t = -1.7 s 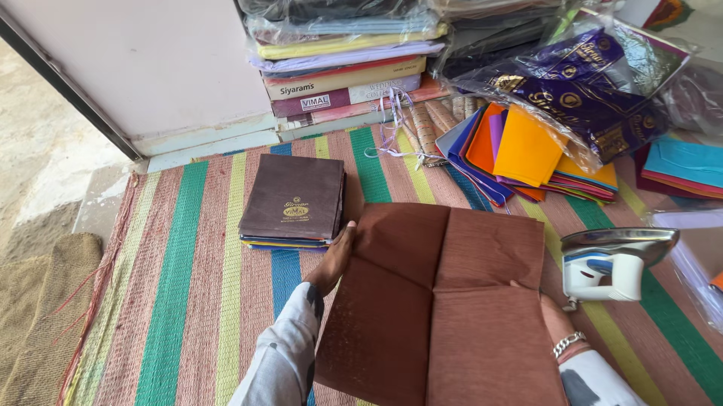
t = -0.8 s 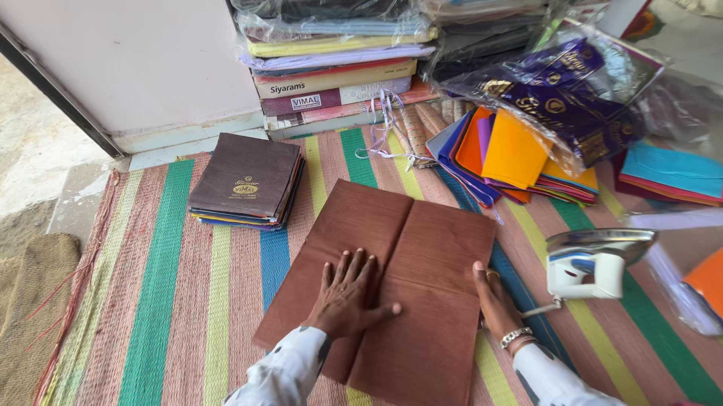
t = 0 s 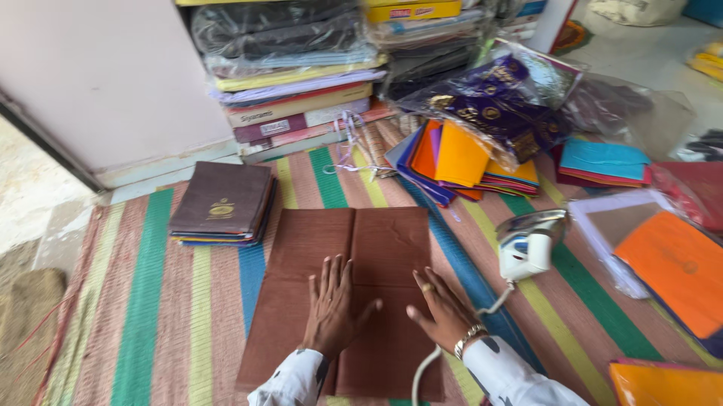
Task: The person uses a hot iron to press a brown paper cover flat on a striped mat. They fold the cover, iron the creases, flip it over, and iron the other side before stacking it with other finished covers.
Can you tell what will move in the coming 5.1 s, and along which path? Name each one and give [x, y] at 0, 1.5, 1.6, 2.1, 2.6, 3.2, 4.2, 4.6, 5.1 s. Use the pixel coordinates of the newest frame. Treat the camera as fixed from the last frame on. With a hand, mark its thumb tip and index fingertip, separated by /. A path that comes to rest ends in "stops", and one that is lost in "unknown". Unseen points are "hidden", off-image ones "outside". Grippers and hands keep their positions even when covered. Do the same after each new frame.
white and blue electric iron: [528, 244] [345, 259] [334, 275] [327, 268] [328, 289] [345, 246] [329, 257] [314, 248] [286, 278]
left hand: [382, 300]/[346, 254] [360, 220]/[342, 241] [354, 237]/[332, 252] [336, 239]/[324, 243] [337, 253]/[322, 261] [348, 218]/[336, 224] [337, 226]/[322, 234] [317, 217]/[303, 225] [289, 243]/[275, 252]
right hand: [406, 307]/[416, 267] [417, 265]/[413, 239] [395, 276]/[394, 247] [372, 269]/[379, 240] [371, 276]/[381, 242] [369, 272]/[381, 239] [380, 270]/[387, 236] stops

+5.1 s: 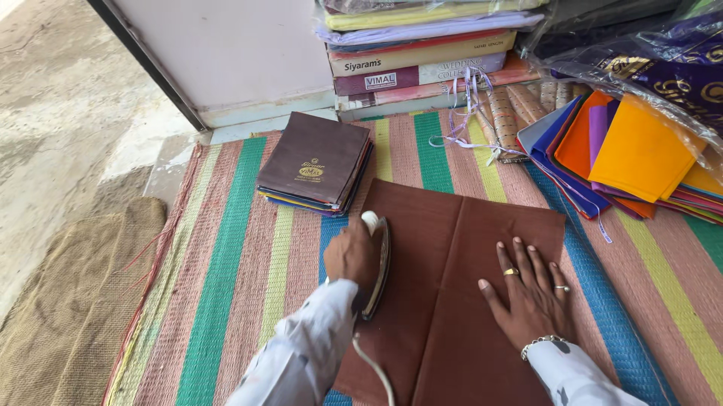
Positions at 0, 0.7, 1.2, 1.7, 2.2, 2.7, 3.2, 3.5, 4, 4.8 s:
white and blue electric iron: [368, 263] [382, 239] [406, 228] [432, 281] [457, 236] [476, 244] [484, 271] [506, 239] [513, 298] [518, 390]
left hand: [380, 226]/[361, 231] [392, 203]/[374, 209] [421, 193]/[403, 197] [447, 247]/[428, 249] [474, 202]/[452, 205] [495, 206]/[471, 211] [506, 237]/[479, 240] [528, 208]/[502, 213] [541, 264]/[511, 264] [557, 358]/[524, 358]
right hand: [484, 284]/[503, 243] [484, 283]/[503, 243] [480, 279]/[502, 240] [483, 284]/[508, 244] [490, 280]/[517, 242] [506, 275]/[528, 239] [547, 279]/[547, 248] [551, 286]/[558, 253] [566, 284]/[568, 254] [572, 325]/[559, 290]

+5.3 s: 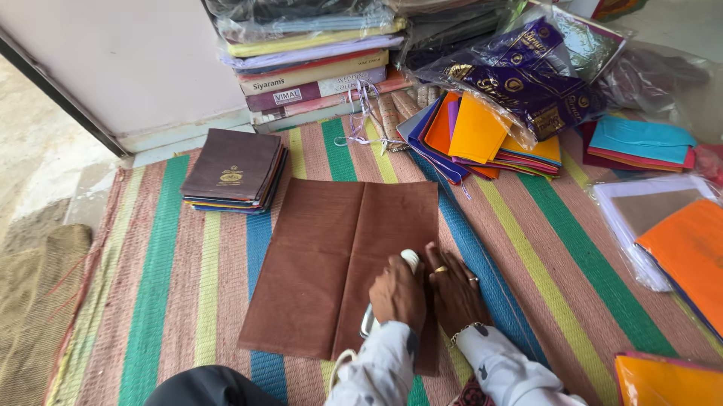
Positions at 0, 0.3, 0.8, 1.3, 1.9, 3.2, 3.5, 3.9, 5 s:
white and blue electric iron: [398, 295] [363, 284] [332, 274] [318, 246] [336, 260] [274, 271] [272, 234] [259, 283] [379, 278]
left hand: [418, 262]/[401, 272] [377, 251]/[362, 258] [333, 236]/[318, 246] [323, 219]/[307, 237] [351, 230]/[338, 231] [281, 237]/[269, 246] [276, 206]/[264, 214] [265, 249]/[252, 259] [387, 246]/[369, 250]
right hand: [434, 281]/[429, 248] [416, 283]/[424, 249] [360, 281]/[360, 248] [358, 249]/[363, 218] [390, 246]/[397, 217] [381, 256]/[392, 221] [382, 252]/[392, 218] [382, 257]/[394, 222] [456, 259]/[457, 237]

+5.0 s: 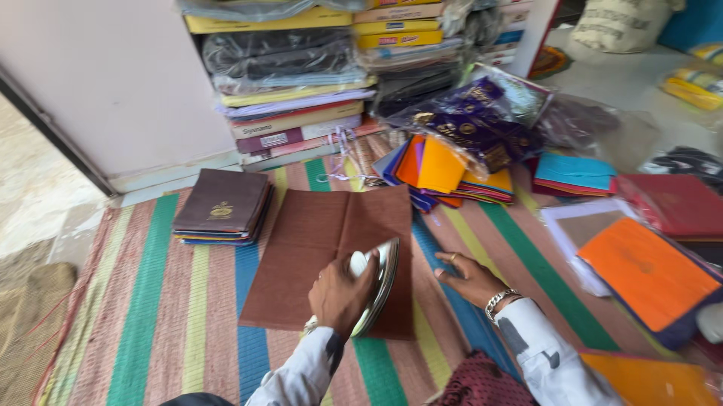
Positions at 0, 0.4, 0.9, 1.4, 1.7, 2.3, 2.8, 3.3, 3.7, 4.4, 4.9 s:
brown cover with gold logo: [336, 251] [336, 251] [336, 251] [336, 251] [336, 251] [341, 252] [350, 221] [351, 198] [345, 234] [342, 274] [338, 265]
white and blue electric iron: [368, 286] [478, 241] [499, 242] [486, 241] stops
left hand: [375, 258]/[359, 265] [459, 230]/[462, 237] [500, 262]/[489, 255] [455, 262]/[459, 253] [336, 272]/[321, 259] [271, 287]/[253, 267] [308, 233]/[312, 209] [274, 125]/[257, 128] [266, 143]/[265, 153] [340, 244]/[316, 226] [385, 270]/[369, 241]
right hand: [439, 275]/[438, 255] [533, 225]/[530, 222] [583, 197]/[583, 199] [427, 254]/[425, 246] [385, 289]/[381, 272] [347, 344]/[348, 291] [376, 281]/[384, 277] [431, 230]/[435, 222] [466, 198]/[450, 190] [405, 275]/[421, 234] [404, 263]/[400, 247]

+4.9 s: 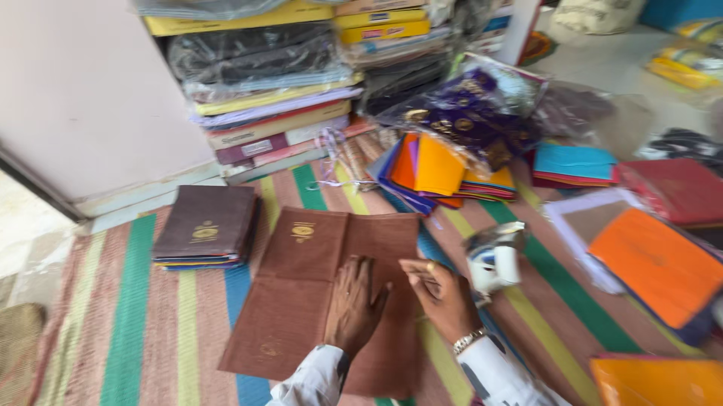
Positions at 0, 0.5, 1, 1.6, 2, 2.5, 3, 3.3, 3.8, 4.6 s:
brown cover with gold logo: [332, 284] [332, 284] [332, 284] [347, 321] [358, 323] [342, 283] stops
white and blue electric iron: [495, 258] [504, 243] [529, 251] [371, 224] [323, 244] [296, 263] [295, 303] [320, 309] [292, 324] [336, 266]
left hand: [388, 288]/[368, 257] [526, 285]/[516, 266] [508, 233]/[513, 238] [292, 199]/[313, 223] [264, 208]/[280, 225] [263, 234]/[271, 249] [300, 269]/[288, 284] [333, 276]/[321, 284] [301, 289]/[289, 290] [344, 240]/[335, 244]
right hand: [409, 280]/[403, 262] [513, 260]/[500, 244] [602, 216]/[596, 217] [390, 350]/[382, 362] [380, 323]/[376, 298] [347, 300]/[349, 265] [355, 283]/[361, 249] [362, 282]/[367, 250] [361, 288]/[368, 254] [368, 281]/[377, 248]

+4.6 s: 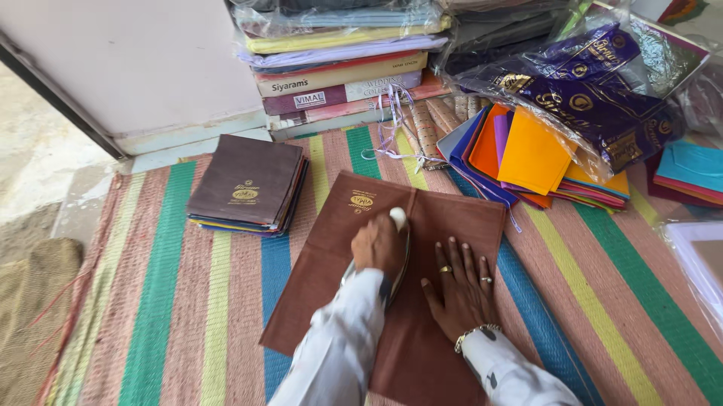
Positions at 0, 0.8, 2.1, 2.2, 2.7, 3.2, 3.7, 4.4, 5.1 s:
white and blue electric iron: [389, 255] [401, 215] [336, 261] [342, 231] [316, 267] [300, 273] [330, 339] [378, 342] [408, 346]
left hand: [402, 226]/[390, 229] [415, 194]/[404, 197] [341, 228]/[330, 230] [350, 202]/[337, 209] [327, 235]/[309, 237] [308, 234]/[293, 240] [351, 304]/[335, 308] [401, 314]/[383, 315] [432, 317]/[411, 319]
right hand: [426, 280]/[442, 243] [427, 279]/[440, 241] [425, 283]/[436, 245] [425, 281]/[436, 243] [426, 281]/[437, 244] [426, 282]/[437, 243] [428, 283]/[439, 245] [430, 281]/[443, 245] [480, 315]/[479, 279]

